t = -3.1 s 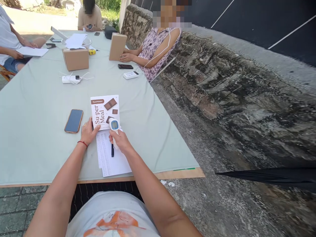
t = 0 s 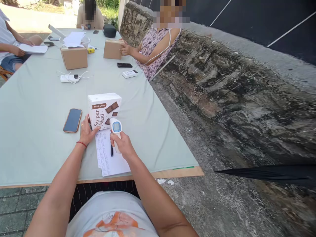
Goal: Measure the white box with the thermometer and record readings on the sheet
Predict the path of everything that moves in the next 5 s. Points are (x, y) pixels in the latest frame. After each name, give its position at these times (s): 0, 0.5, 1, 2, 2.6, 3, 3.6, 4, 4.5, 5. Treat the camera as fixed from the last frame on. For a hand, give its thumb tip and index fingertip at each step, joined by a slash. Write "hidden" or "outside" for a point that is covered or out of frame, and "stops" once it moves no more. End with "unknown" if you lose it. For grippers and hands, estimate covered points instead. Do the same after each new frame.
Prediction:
white Super Meal box: (104, 111) (97, 109) (99, 109) stops
white and blue infrared thermometer: (116, 130) (125, 129) (133, 134) (134, 138) stops
black pen: (112, 147) (112, 147) (112, 147) (119, 140) (123, 144) (121, 142) (117, 143) stops
left hand: (100, 127)/(88, 114) (92, 124)/(84, 113) (88, 124)/(83, 118) (89, 124)/(89, 125) (100, 132)/(99, 128) (103, 136)/(101, 129) stops
right hand: (110, 134)/(111, 136) (120, 133)/(121, 131) (130, 138)/(134, 132) (116, 138)/(118, 135) (113, 142)/(112, 140) (112, 141)/(112, 141) (109, 140)/(109, 141) stops

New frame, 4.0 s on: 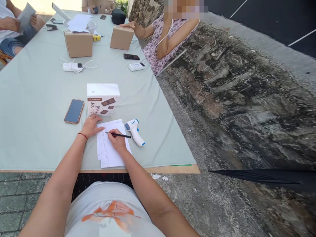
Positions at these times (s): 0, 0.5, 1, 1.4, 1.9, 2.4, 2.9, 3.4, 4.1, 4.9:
right hand: (109, 134)/(109, 134) (109, 134)/(109, 135) (109, 133)/(110, 134) (110, 134)/(110, 135) (110, 133)/(110, 134) (110, 133)/(111, 135) (110, 134)/(111, 135) (111, 133)/(111, 134) (111, 134)/(111, 135) (114, 130)/(113, 128)

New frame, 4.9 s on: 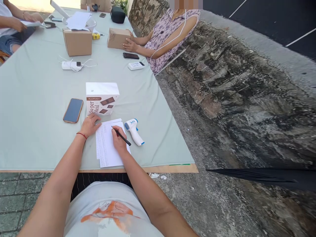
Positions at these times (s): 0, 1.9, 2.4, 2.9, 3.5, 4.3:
white and blue infrared thermometer: (134, 132) (115, 121) (112, 120) (111, 120) (114, 122) (129, 125)
black pen: (121, 136) (116, 145) stops
left hand: (99, 124)/(100, 121) (95, 111)/(93, 107) unknown
right hand: (113, 130)/(112, 128) (113, 123)/(114, 129) (110, 122)/(109, 128) (109, 122)/(109, 128) (111, 125)/(111, 131) (126, 129)/(131, 124)

